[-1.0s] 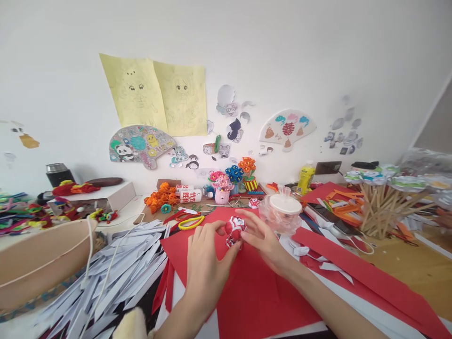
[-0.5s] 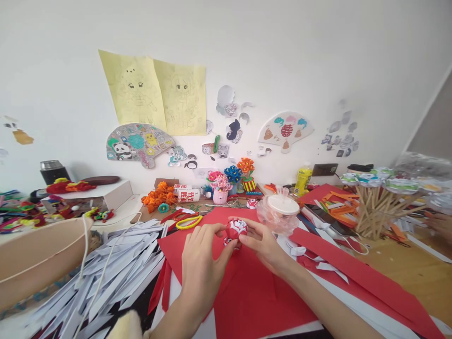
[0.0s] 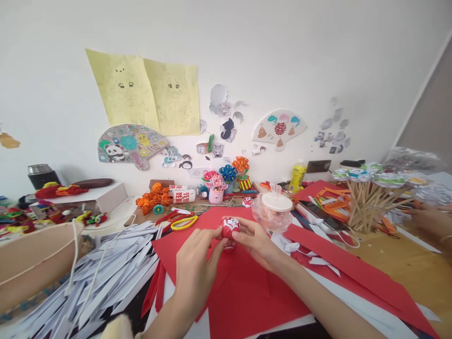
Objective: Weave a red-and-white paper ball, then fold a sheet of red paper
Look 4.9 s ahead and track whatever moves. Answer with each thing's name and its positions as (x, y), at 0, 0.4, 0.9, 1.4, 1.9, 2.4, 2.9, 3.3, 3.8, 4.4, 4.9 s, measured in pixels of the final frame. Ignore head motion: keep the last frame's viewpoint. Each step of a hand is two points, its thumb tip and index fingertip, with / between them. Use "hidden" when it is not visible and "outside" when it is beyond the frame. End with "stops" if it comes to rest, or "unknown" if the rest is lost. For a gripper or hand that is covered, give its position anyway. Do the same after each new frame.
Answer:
red-and-white woven paper ball: (230, 227) (231, 230) (230, 225) (225, 230) (238, 216) (238, 222) (235, 222) (235, 221) (233, 223) (234, 227) (233, 228)
red-and-white woven paper ball: (229, 245) (229, 245) (229, 245) (229, 245) (229, 245) (217, 228) (214, 224) (212, 222) (212, 224) (212, 228) (214, 227)
left hand: (221, 240)/(224, 235) (222, 240)/(225, 240) (218, 240)/(221, 230) (218, 242)/(216, 231) (220, 240)/(214, 229) (212, 238)/(210, 210) (211, 233)/(207, 210) (208, 233)/(204, 211) (208, 235)/(212, 217) (207, 237)/(214, 217) (207, 238)/(214, 221)
right hand: (232, 234)/(226, 224) (232, 242)/(226, 222) (229, 240)/(228, 214) (227, 244)/(224, 216) (234, 230)/(237, 207) (238, 231)/(236, 211) (235, 232)/(233, 210) (234, 233)/(232, 211) (234, 235)/(231, 213) (236, 238)/(229, 216) (235, 241)/(228, 218)

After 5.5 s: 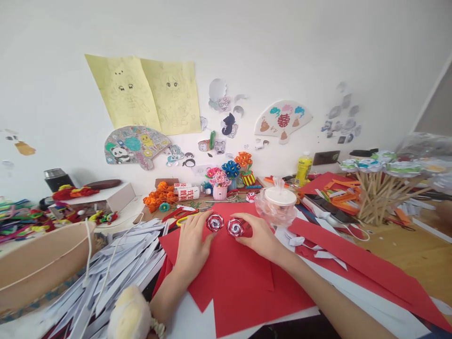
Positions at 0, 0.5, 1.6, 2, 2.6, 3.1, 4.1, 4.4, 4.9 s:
red-and-white woven paper ball: (236, 227) (235, 227) (237, 228) (237, 225) (238, 212) (236, 197) (230, 193) stops
red-and-white woven paper ball: (215, 222) (214, 225) (219, 230) (220, 229) (213, 204) (218, 192) (219, 199) stops
left hand: (211, 231)/(214, 214) (210, 234)/(213, 217) (214, 239)/(219, 225) (218, 239)/(218, 223) (215, 206)/(211, 206) (220, 197)/(216, 192) (212, 226)/(220, 222) (213, 225)/(219, 219) (216, 224)/(217, 221)
right hand: (239, 238)/(231, 218) (240, 236)/(230, 214) (240, 240)/(232, 221) (239, 237)/(233, 215) (244, 216)/(235, 204) (233, 202)/(234, 190) (235, 221)/(228, 217) stops

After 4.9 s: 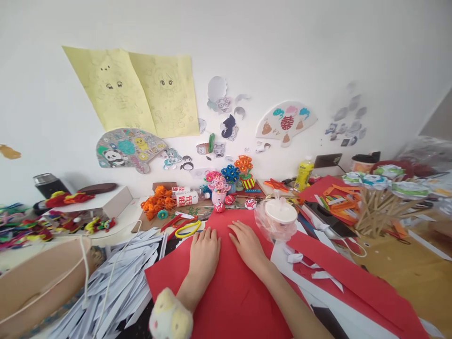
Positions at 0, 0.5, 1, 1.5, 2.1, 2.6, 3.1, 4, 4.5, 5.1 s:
red paper sheet: (218, 275) (223, 289) (222, 293) (226, 282) (228, 286) (212, 279) (199, 282) (229, 293) (223, 289) (217, 285)
left hand: (216, 239)/(216, 233) (207, 247)/(209, 249) (195, 253)/(199, 256) (214, 242)/(213, 233) (214, 248)/(216, 241) (180, 222)/(177, 223) (181, 228)/(178, 224) (208, 263)/(195, 258) unknown
right hand: (233, 234)/(229, 227) (237, 236)/(230, 231) (238, 238)/(231, 228) (239, 235)/(231, 224) (238, 234)/(231, 225) (252, 214)/(241, 215) (244, 219)/(239, 227) (240, 220)/(231, 229) (239, 221)/(231, 230) (245, 219)/(240, 216)

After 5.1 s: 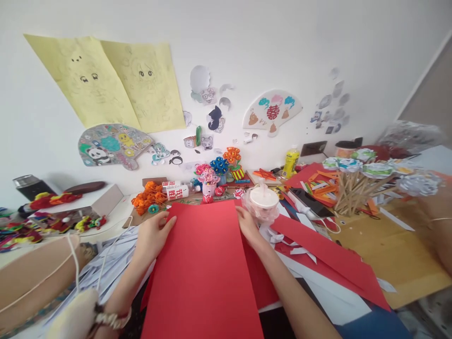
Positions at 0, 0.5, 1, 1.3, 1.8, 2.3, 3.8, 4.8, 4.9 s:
red paper sheet: (203, 268) (206, 268) (214, 265) (216, 259) (212, 273) stops
left hand: (177, 217)/(173, 224) (191, 226)/(197, 218) (216, 270)/(230, 258) (235, 271)/(240, 252) (223, 251)/(230, 232) (225, 255)/(231, 235) (225, 254)/(231, 233) (224, 253)/(231, 233) (225, 250)/(230, 233)
right hand: (230, 208)/(226, 206) (229, 254)/(223, 236) (244, 255)/(229, 233) (240, 258)/(227, 241) (256, 275)/(239, 262) (258, 292)/(242, 284) (259, 297)/(246, 298) (258, 293)/(235, 275) (258, 294)/(235, 276)

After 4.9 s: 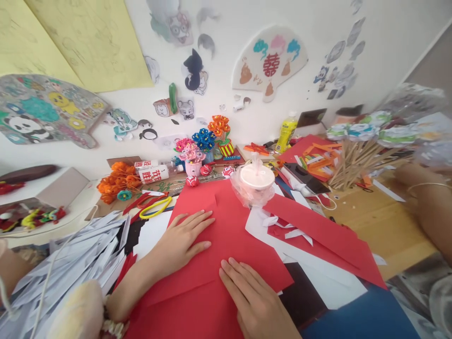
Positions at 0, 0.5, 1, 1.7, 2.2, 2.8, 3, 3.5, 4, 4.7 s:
red paper sheet: (194, 273) (196, 269) (197, 261) (195, 268) (194, 278) (195, 277) (193, 274) (193, 266) (193, 265) (194, 263)
left hand: (209, 242)/(216, 221) (216, 214)/(217, 200) (214, 213)/(214, 199) (215, 213)/(215, 200) (214, 214)/(216, 200) (213, 214)/(217, 201) (212, 213)/(216, 202) (211, 213)/(214, 200) (209, 216)/(215, 201) (209, 224)/(212, 205)
right hand: (248, 292)/(220, 273) (246, 287)/(220, 274) (228, 284)/(214, 274) (239, 291)/(220, 274) (253, 297)/(225, 280) (233, 256)/(214, 231) (219, 249)/(208, 231) (214, 249)/(206, 232) stops

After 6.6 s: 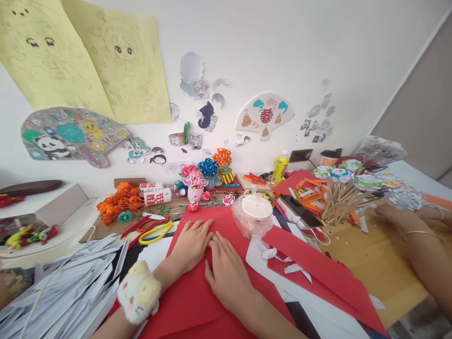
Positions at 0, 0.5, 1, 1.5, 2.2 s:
red paper sheet: (194, 296) (192, 296) (192, 302) (193, 306) (193, 306)
left hand: (209, 235)/(214, 228) (205, 237)/(214, 229) (198, 253)/(214, 238) (197, 253)/(209, 241) (199, 250)/(207, 240)

